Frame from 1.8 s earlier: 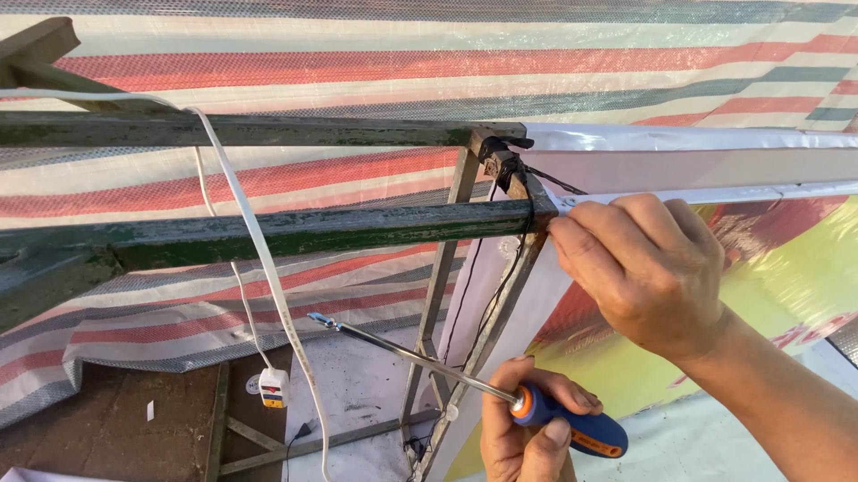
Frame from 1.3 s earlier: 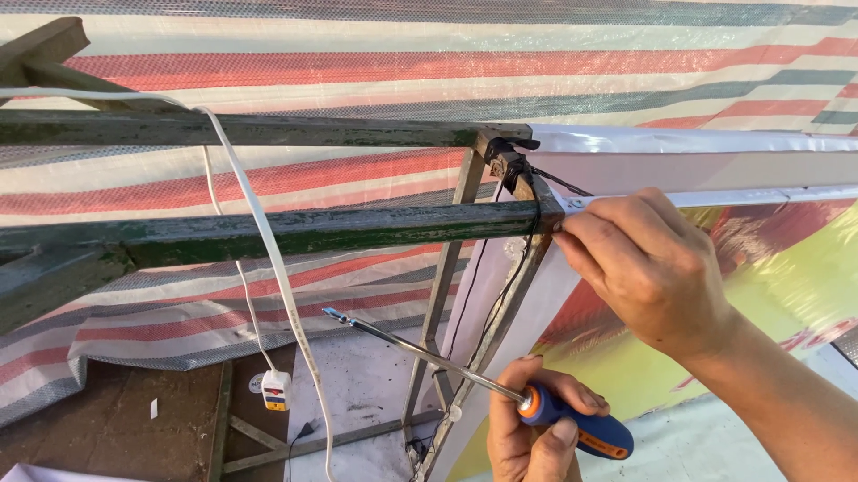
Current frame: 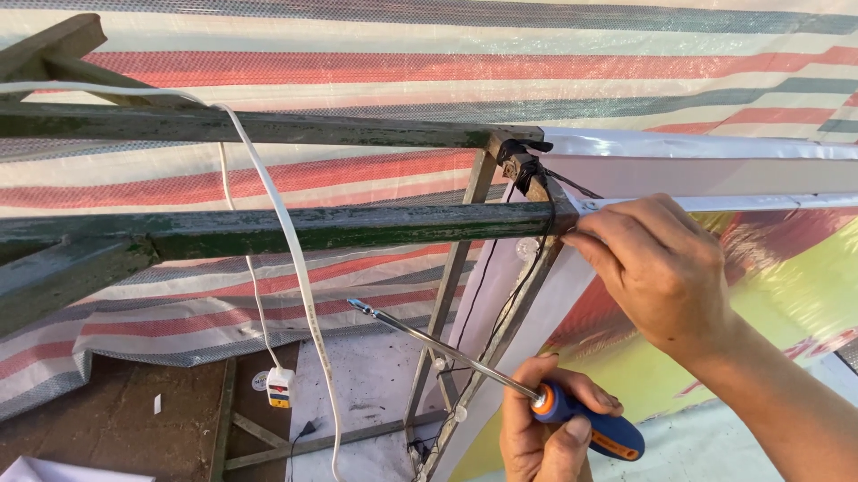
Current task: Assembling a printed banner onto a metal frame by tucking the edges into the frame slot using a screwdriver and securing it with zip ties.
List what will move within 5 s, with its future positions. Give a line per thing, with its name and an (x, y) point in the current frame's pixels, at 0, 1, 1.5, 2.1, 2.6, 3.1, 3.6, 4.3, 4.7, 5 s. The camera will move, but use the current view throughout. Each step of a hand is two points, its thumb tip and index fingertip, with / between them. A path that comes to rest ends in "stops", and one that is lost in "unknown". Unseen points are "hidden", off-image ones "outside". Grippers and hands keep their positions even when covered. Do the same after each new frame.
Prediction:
screwdriver with blue and orange handle: (540, 399) (538, 394) (547, 388) (549, 387) (546, 386) (542, 382) (561, 375) (569, 368) (610, 376) (638, 390)
left hand: (577, 425)/(552, 353) (576, 419)/(552, 351) (581, 421)/(560, 347) (582, 421)/(564, 347) (580, 420)/(563, 346) (576, 415)/(559, 342) (590, 411)/(577, 337) (596, 401)/(585, 333) (647, 399)/(643, 360) (706, 420)/(686, 361)
right hand: (579, 234)/(586, 228) (573, 231)/(585, 232) (574, 224)/(578, 229) (583, 210)/(584, 222) (576, 210)/(579, 221) (586, 217)/(588, 223) (595, 235)/(598, 230) (620, 246)/(613, 251) (655, 448)/(663, 381) (628, 445)/(620, 402)

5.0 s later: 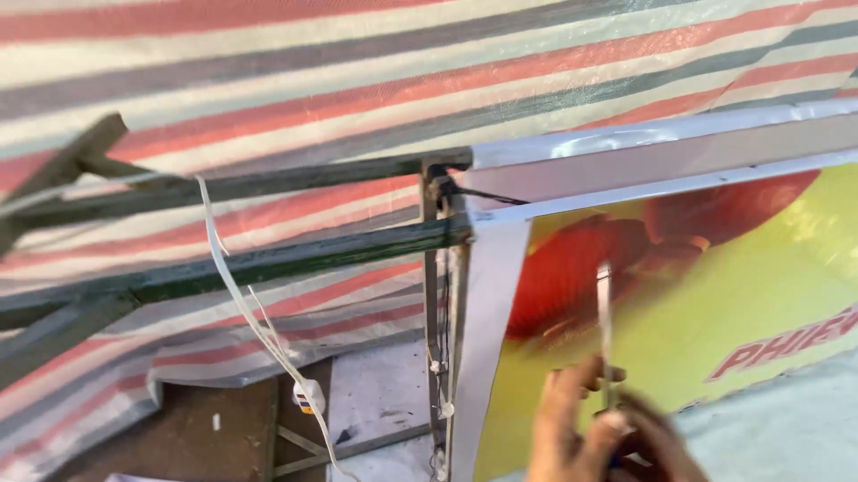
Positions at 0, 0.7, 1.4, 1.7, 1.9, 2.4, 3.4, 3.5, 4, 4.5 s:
screwdriver with blue and orange handle: (607, 388) (569, 399) (588, 394) (558, 411) (552, 399) (550, 394) (541, 392) (568, 394) (534, 403) (540, 400)
left hand: (617, 414)/(607, 355) (562, 273)/(541, 239) (532, 297)/(533, 273) outside outside outside outside outside outside outside
right hand: (627, 448)/(623, 404) outside/(564, 432) (679, 476)/(585, 429) outside/(538, 454) outside/(529, 440) (635, 450)/(537, 435) (615, 443)/(525, 377) (608, 448)/(525, 378) (581, 447)/(513, 403) (584, 465)/(507, 383)

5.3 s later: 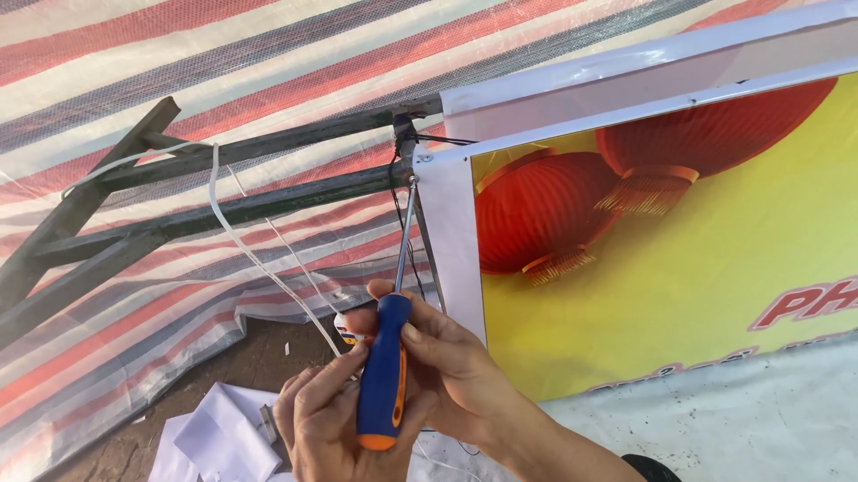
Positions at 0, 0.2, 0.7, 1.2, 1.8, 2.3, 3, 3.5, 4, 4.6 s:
screwdriver with blue and orange handle: (395, 300) (400, 302) (415, 291) (397, 302) (446, 337) (533, 367) (548, 382) (549, 389) stops
left hand: (437, 395)/(355, 389) (423, 407)/(390, 401) (414, 389)/(389, 393) (422, 397)/(349, 409) (398, 410)/(374, 413) (427, 190)/(424, 185) (423, 170)/(425, 177) (409, 163)/(417, 172) (428, 166)/(429, 165) (421, 167)/(422, 169)
right hand: (405, 328)/(375, 287) (406, 329)/(383, 290) (426, 304)/(389, 288) (409, 321)/(375, 297) (441, 366)/(430, 329) (540, 383)/(517, 358) (556, 401)/(529, 375) (558, 410)/(530, 384) stops

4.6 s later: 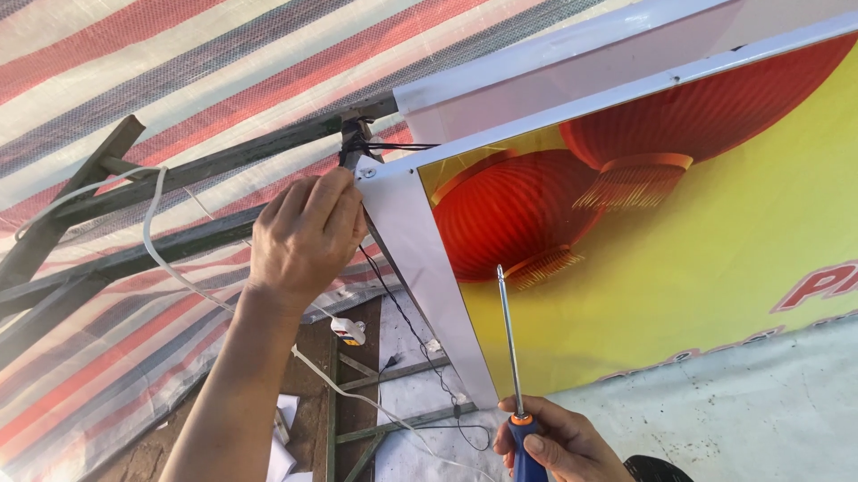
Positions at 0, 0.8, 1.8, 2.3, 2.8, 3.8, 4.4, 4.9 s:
screwdriver with blue and orange handle: (520, 416) (517, 422) (504, 378) (498, 268) (506, 226) (516, 283) (472, 282) (456, 281)
left hand: (346, 184)/(346, 187) (348, 183)/(346, 185) (350, 191)/(350, 195) (350, 195)/(349, 197) (351, 197)/(346, 194) (333, 204)/(336, 183) (326, 201)/(327, 177) (320, 199)/(326, 184)
right hand: (531, 442)/(503, 409) (529, 447)/(499, 415) (515, 402)/(491, 359) (501, 284)/(487, 254) (509, 236)/(494, 212) (547, 323)/(531, 275) (512, 324)/(489, 277) (495, 322)/(470, 277)

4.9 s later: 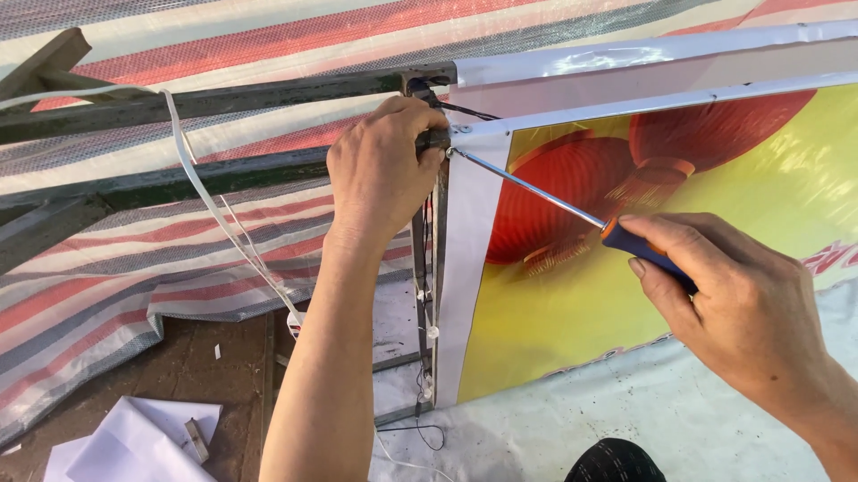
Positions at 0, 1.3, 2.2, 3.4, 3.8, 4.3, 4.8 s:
screwdriver with blue and orange handle: (609, 229) (613, 213) (607, 210) (601, 218) (600, 218) (602, 223) (592, 224)
right hand: (650, 265)/(639, 221) (652, 252)/(670, 198) (677, 248)/(655, 194) (642, 241)/(649, 190) (654, 264)/(621, 195) (667, 262)/(622, 194) (643, 237)/(648, 199)

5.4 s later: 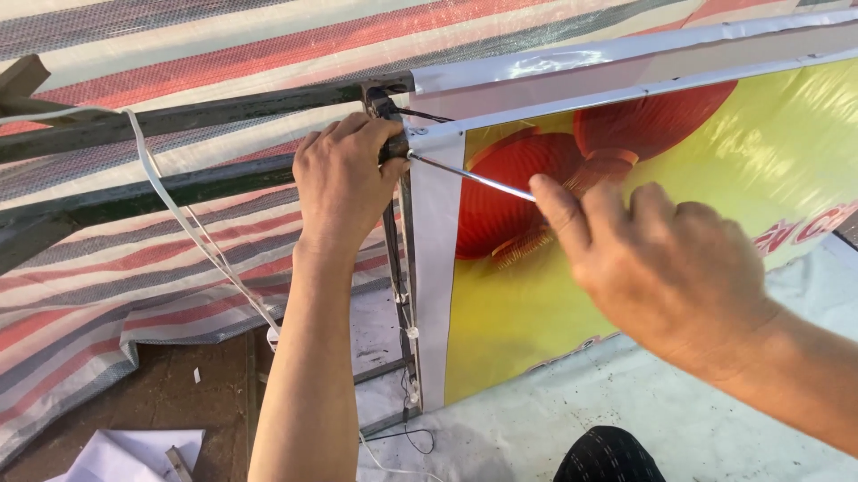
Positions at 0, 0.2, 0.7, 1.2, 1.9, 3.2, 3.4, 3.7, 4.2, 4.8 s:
screwdriver with blue and orange handle: (539, 201) (543, 209) (555, 203) (561, 193) (552, 189) (584, 177) (640, 138) (639, 239) (606, 382) (737, 445)
left hand: (397, 161)/(394, 127) (399, 160)/(392, 129) (399, 157)/(397, 125) (396, 155)/(395, 128) (393, 157)/(393, 128) (425, 147)/(430, 142) (427, 145)/(424, 143) (431, 134)/(420, 144) (570, 384)/(574, 380) outside/(769, 481)
right hand: (619, 219)/(549, 171) (582, 243)/(559, 172) (625, 200)/(576, 164) (607, 168)/(613, 157) (603, 185)/(563, 143) (661, 113)/(637, 134) (684, 120)/(698, 118) (653, 255)/(668, 231) (595, 393)/(595, 374) (722, 452)/(724, 452)

